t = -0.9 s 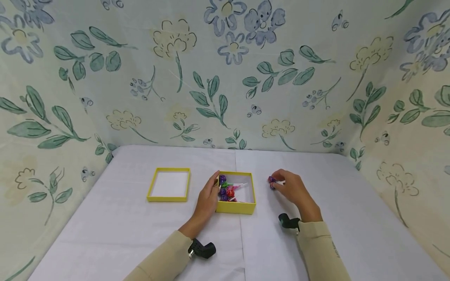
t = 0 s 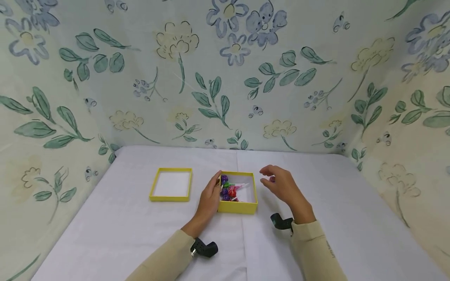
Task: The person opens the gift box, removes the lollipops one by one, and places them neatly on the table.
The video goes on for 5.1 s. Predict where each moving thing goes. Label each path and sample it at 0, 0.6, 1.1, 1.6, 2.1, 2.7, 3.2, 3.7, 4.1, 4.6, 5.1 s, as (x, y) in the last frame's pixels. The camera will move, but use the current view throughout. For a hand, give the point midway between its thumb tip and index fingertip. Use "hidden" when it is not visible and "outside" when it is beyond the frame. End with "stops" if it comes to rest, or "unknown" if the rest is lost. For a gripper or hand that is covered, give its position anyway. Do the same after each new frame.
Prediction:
right hand: (264, 177) (251, 177) (244, 175) (236, 176) (231, 177) (227, 179) (227, 181) (227, 181) (227, 180) (228, 177) (231, 172)

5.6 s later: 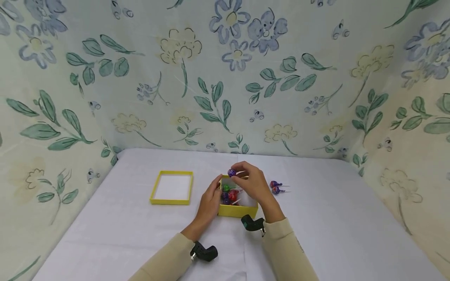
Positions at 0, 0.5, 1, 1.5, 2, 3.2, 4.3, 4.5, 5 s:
purple lollipop: (232, 173) (247, 174) (254, 178) (260, 181) (270, 178) (276, 188) (279, 194) stops
right hand: (235, 173) (248, 175) (255, 178) (262, 181) (272, 179) (283, 189) (282, 197) stops

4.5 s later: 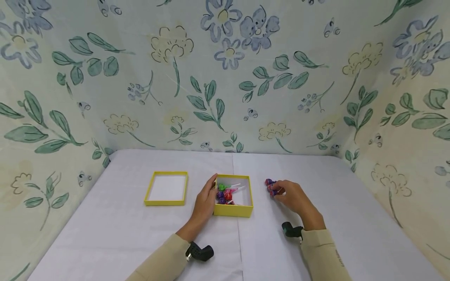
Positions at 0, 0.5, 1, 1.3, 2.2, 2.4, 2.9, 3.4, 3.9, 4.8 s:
right hand: (277, 195) (277, 196) (277, 194) (277, 193) (263, 180) (260, 175) (247, 172) (235, 177) (228, 184) (224, 193)

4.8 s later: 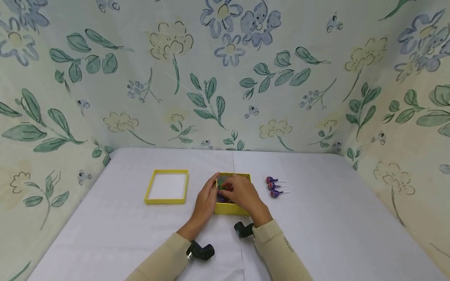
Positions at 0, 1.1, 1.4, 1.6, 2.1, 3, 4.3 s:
purple lollipop: (220, 194) (220, 194) (220, 193) (220, 193) (220, 190) (222, 182) (227, 171)
right hand: (225, 192) (223, 194) (224, 194) (224, 194) (223, 190) (225, 182) (231, 171)

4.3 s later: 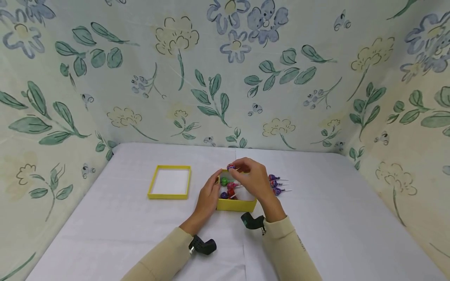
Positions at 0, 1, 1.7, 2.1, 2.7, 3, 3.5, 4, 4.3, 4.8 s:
purple lollipop: (231, 168) (256, 171) (272, 180) (278, 185) (279, 191) (280, 193) (280, 195) stops
right hand: (235, 168) (258, 171) (275, 181) (283, 187) (284, 192) (284, 195) (283, 197) stops

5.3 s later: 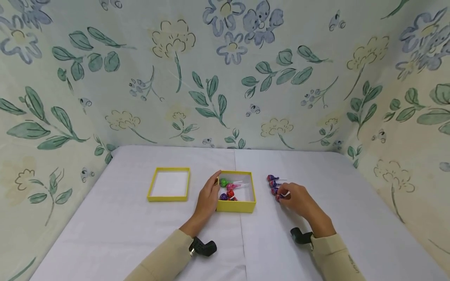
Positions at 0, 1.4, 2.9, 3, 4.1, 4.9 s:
right hand: (283, 199) (276, 191) (236, 183) (233, 184) (227, 193) (226, 197)

